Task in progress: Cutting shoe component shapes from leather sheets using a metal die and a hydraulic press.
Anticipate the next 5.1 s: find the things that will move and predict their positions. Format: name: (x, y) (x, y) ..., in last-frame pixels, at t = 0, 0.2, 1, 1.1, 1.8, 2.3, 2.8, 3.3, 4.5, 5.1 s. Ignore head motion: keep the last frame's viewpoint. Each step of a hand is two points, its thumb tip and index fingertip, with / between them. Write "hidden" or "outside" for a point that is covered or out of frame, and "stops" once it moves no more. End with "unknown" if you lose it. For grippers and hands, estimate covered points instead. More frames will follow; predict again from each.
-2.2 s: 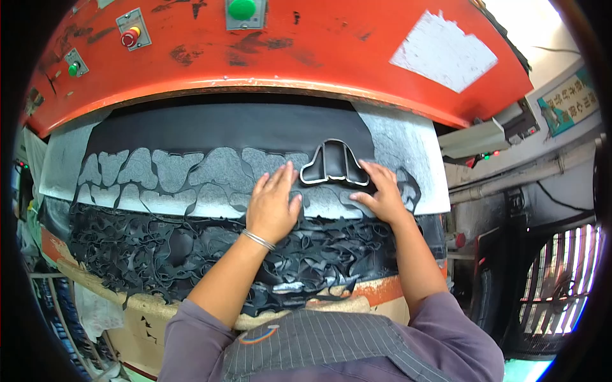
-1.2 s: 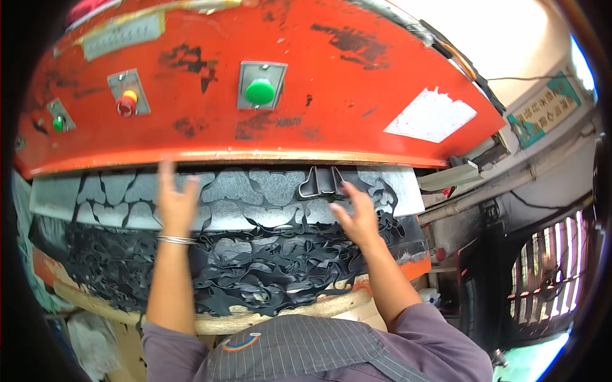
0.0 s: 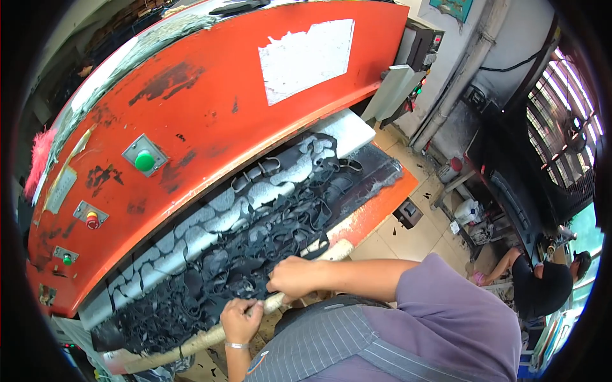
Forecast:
large bell-shaped metal cutting die: (256, 175) (256, 175) (255, 228) (252, 229) (283, 160) (277, 150) (275, 147) (279, 149) (270, 149) (267, 147)
stack of cut black leather pieces: hidden hidden (253, 232) (248, 233) (231, 281) (248, 242) (275, 188) (276, 195) (250, 172) (245, 177)
left hand: (259, 306)/(255, 305) (257, 298)/(253, 294) (257, 232)/(242, 218) (249, 234)/(238, 223) (221, 268)/(215, 268) (243, 226)/(240, 225) (277, 174)/(258, 164) (282, 185)/(264, 167) (252, 161)/(242, 154) (250, 166)/(242, 153)
right hand: (283, 297)/(276, 283) (256, 222)/(244, 197) (272, 258)/(259, 242) (270, 257)/(258, 241) (288, 148)/(288, 148) (301, 154)/(284, 135) (297, 163)/(290, 141) (300, 160)/(291, 142) (285, 170)/(291, 134) (285, 169)/(284, 131)

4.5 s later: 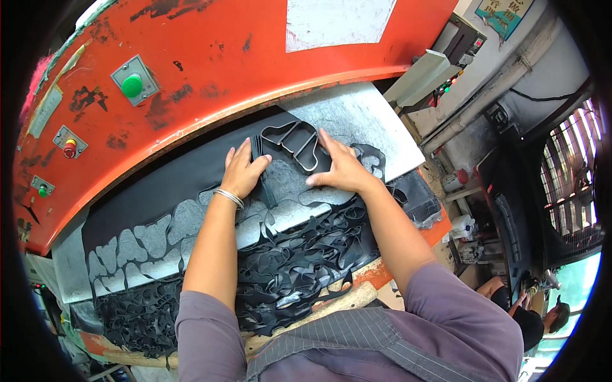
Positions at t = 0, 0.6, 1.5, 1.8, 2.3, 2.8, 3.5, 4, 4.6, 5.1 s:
large bell-shaped metal cutting die: (292, 143) (293, 139) (306, 130) (305, 131) (306, 133) (295, 137) hidden hidden (302, 152) (313, 153)
stack of cut black leather pieces: (262, 170) (256, 178) (245, 177) (246, 181) (250, 184) (249, 181) (54, 272) (250, 348) (240, 338) (281, 281)
sliding press table with white cutting board: (256, 244) (256, 244) (256, 244) (256, 244) (256, 244) (256, 244) (256, 244) (234, 252) (237, 239) (257, 243)
left hand: (268, 159)/(254, 142) (264, 166)/(255, 144) (256, 168)/(249, 143) (254, 167)/(248, 142) (257, 169)/(250, 145) (249, 165)/(247, 150) (45, 265)/(53, 260) (252, 343)/(245, 332) (256, 337)/(249, 336) (261, 256)/(262, 244)
right hand: (309, 179)/(323, 131) (308, 175)/(316, 127) (316, 170)/(326, 124) (310, 174)/(320, 117) (313, 176)/(318, 120) (314, 180)/(321, 122) (123, 204)/(134, 170) (290, 334)/(288, 318) (285, 226)/(288, 197) (312, 177)/(303, 146)

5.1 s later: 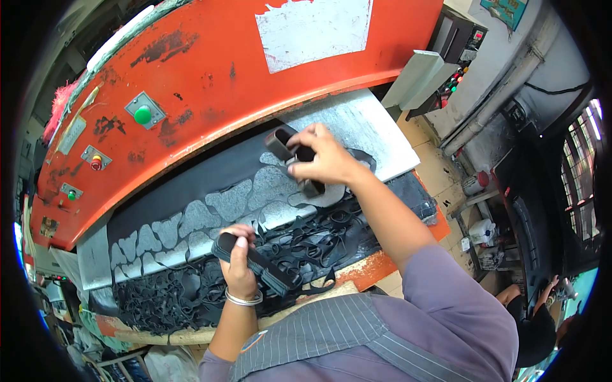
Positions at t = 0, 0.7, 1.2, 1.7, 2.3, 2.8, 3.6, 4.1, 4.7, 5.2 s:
large bell-shaped metal cutting die: (295, 158) (296, 264) stops
small curved metal cutting die: (383, 192) (383, 192) (408, 185) (326, 174) (323, 170) (317, 168) stops
stack of cut black leather pieces: (256, 263) (209, 294) (254, 260) (309, 232) (303, 228) (294, 232) (292, 225) stops
left hand: (241, 240)/(245, 231) (177, 281)/(188, 283) (259, 246)/(249, 237) (316, 223)/(308, 201) (311, 222)/(305, 203) (304, 223)/(300, 198) (300, 219)/(295, 200) (300, 219)/(294, 204) (303, 218)/(297, 192) (303, 211)/(294, 185)
right hand: (295, 179)/(290, 152) (306, 254)/(307, 230) (401, 192)/(406, 169) (321, 162)/(334, 147) (331, 185)/(332, 148) (326, 180)/(327, 149) (321, 176)/(322, 139) (321, 174)/(323, 138) (322, 174)/(324, 142) (327, 177)/(329, 136)

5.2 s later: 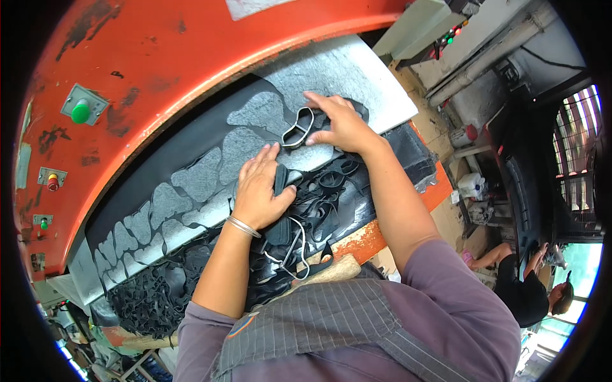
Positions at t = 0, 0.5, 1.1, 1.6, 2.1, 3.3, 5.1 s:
small curved metal cutting die: (298, 128) (290, 171) hidden hidden hidden (337, 249) hidden
stack of cut black leather pieces: (280, 205) (128, 261) (126, 289) (158, 306) (249, 317) (308, 283) hidden
sliding press table with white cutting board: (244, 212) (244, 212) (244, 212) (244, 212) (226, 247) (176, 265) (176, 265)
left hand: (288, 186)/(274, 156) (104, 257)/(104, 254) (109, 281)/(95, 273) (144, 298)/(141, 290) (249, 305)/(237, 302) (297, 246)/(306, 246) (299, 349)/(299, 344)
right hand: (312, 141)/(310, 92) (220, 230)/(213, 173) (180, 272)/(183, 250) (224, 304)/(228, 282) (269, 300)/(265, 293) (341, 253)/(321, 248) (265, 86)/(267, 64)

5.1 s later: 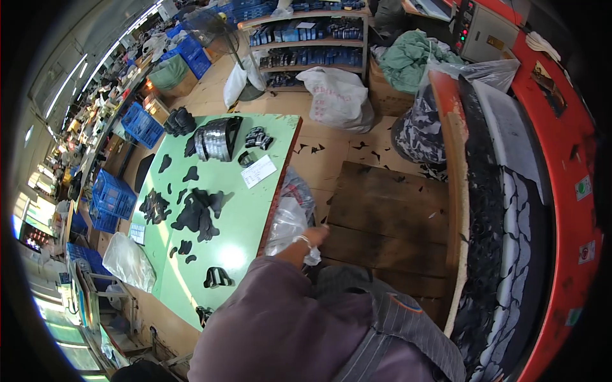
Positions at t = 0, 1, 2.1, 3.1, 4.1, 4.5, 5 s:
large bell-shaped metal cutting die: (469, 348) (469, 348) (469, 348) (469, 348) (525, 160) stops
black leather sheet with cut-outs: (531, 263) (517, 255) (511, 256) (506, 258) stops
left hand: (327, 237)/(327, 235) (510, 141)/(504, 132) (505, 155)/(498, 141) (493, 205)/(490, 217) (503, 151)/(514, 150) stops
right hand: (509, 351)/(513, 354) (491, 356)/(484, 359) (465, 377)/(464, 381) (443, 359)/(450, 365) (516, 175)/(521, 173) (512, 187)/(524, 189) (513, 184)/(525, 186)

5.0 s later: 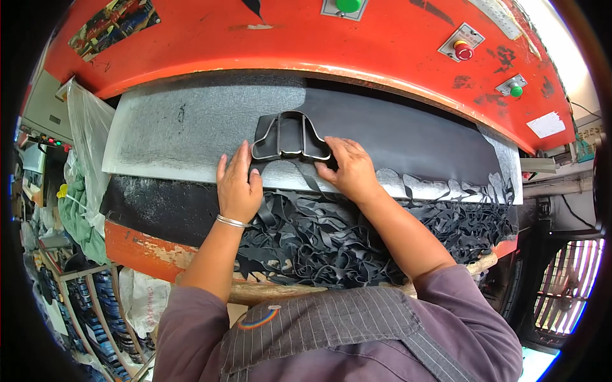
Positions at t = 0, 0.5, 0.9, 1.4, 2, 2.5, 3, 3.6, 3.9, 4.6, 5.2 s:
large bell-shaped metal cutting die: (291, 138) (259, 174) (263, 169) (267, 163) (272, 157) (339, 148) (344, 147) (365, 187) (365, 187) (365, 187) (382, 144)
sliding press table with white cutting board: (311, 195) (311, 195) (311, 195) (316, 169) (325, 186) (325, 186) (325, 186) (325, 186) (325, 186) (331, 201) (351, 205)
left hand: (252, 173)/(244, 143) (329, 163)/(326, 150) (359, 228)/(341, 227) (281, 285)/(274, 283) (275, 213)/(265, 184) (313, 163)/(298, 127) (308, 164)/(296, 129) (410, 135)/(396, 139) (352, 253)/(335, 264) (335, 286)/(323, 288) (349, 187)/(346, 167)
right hand: (321, 164)/(328, 138) (518, 155)/(528, 151) (544, 184)/(550, 182) (336, 254)/(339, 250) (278, 144)/(276, 140) (361, 142)/(377, 123) (350, 174)/(362, 141) (549, 159)/(558, 162) (468, 242)/(479, 227) (388, 265)/(383, 255) (391, 130)/(397, 125)

